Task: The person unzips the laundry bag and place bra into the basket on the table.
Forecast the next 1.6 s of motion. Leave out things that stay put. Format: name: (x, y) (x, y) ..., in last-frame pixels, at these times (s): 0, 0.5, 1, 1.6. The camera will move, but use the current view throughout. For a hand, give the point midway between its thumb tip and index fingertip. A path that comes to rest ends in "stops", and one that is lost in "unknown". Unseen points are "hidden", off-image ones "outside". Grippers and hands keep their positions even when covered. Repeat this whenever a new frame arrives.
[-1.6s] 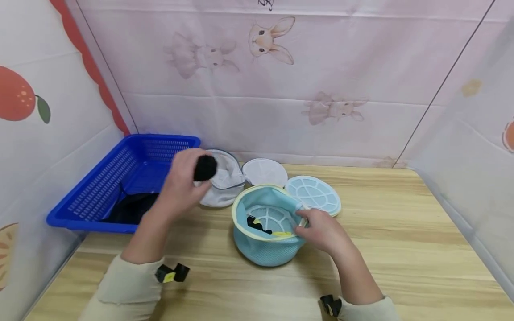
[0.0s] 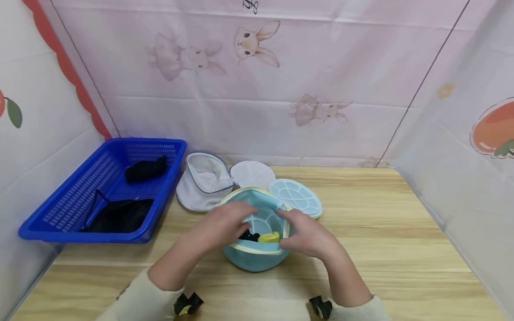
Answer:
left hand: (250, 221) (256, 249) (261, 239) unknown

